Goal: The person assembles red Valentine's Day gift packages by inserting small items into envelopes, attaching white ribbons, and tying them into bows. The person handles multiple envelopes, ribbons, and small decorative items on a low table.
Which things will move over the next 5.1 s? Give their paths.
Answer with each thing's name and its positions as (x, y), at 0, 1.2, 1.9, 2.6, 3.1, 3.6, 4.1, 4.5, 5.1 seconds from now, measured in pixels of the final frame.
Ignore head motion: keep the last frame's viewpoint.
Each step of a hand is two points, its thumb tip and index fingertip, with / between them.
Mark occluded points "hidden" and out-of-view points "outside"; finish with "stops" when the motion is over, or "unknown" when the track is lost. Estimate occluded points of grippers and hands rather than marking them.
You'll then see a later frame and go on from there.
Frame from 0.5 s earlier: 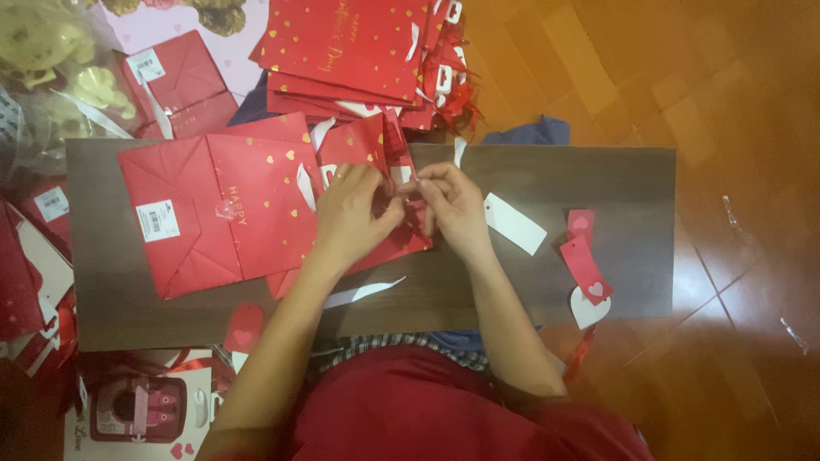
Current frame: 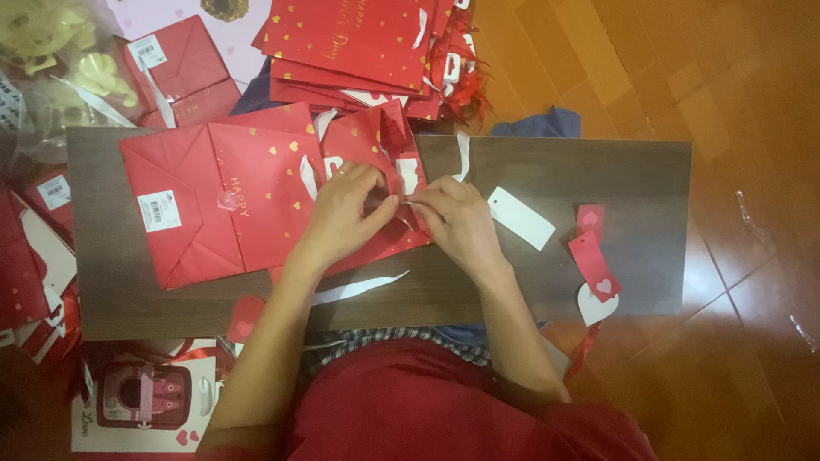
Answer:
white ribbon handle: (404, 200) (406, 192) (366, 160) (373, 191) (382, 204) (393, 214) (396, 215) (407, 178) (409, 169)
left hand: (396, 202)/(379, 192) (399, 192)/(390, 192) (321, 132)/(322, 145) (375, 151)/(379, 147) (383, 161)/(365, 149) (388, 164)/(370, 156) (390, 160)/(381, 151) (374, 142)/(384, 153) (422, 179)/(393, 133)
right hand: (417, 208)/(415, 198) (418, 197)/(423, 159) (422, 197)/(411, 172) (426, 192)/(414, 168) (412, 176)/(406, 147) (419, 172)/(403, 158) (413, 173)/(409, 160) (451, 138)/(447, 134) (461, 146)/(458, 124)

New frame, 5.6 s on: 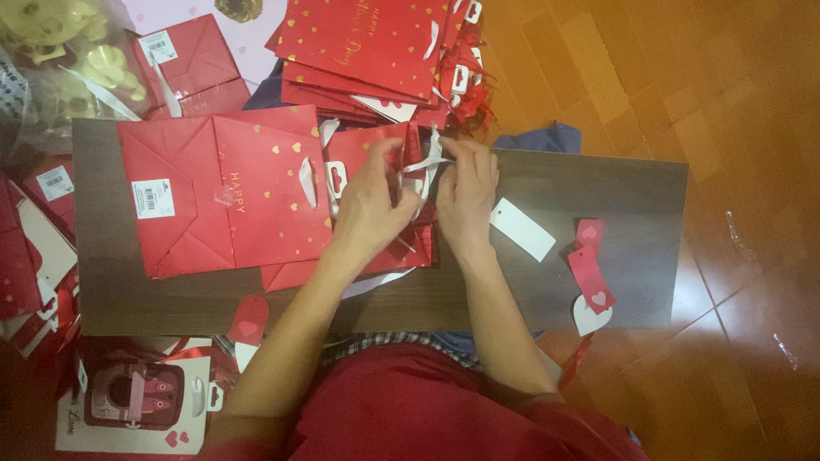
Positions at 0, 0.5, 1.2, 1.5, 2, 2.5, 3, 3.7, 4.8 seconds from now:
red gift bag with gold hearts: (370, 200) (367, 203) (368, 207) (398, 255) stops
red gift bag with barcode label: (224, 191) (224, 191) (224, 191) (222, 195) (314, 193) (319, 196) (316, 210) (321, 218) (319, 220)
white ribbon handle: (423, 170) (420, 185) (411, 191) (413, 193) hidden hidden hidden hidden hidden
left hand: (409, 188)/(395, 142) (401, 185)/(404, 168) (368, 196)/(344, 158) (333, 221)/(303, 169) (376, 219)/(366, 172) (386, 197)/(378, 170) (393, 221)/(403, 190) (402, 232)/(402, 184) (402, 220)/(397, 172)
right hand: (452, 171)/(446, 140) (441, 180)/(427, 164) (412, 196)/(422, 210) (429, 171)/(433, 175) (429, 175)/(431, 149) (407, 221)/(418, 157) (406, 225)/(397, 183) (430, 232)/(429, 215) (446, 227)/(439, 204)

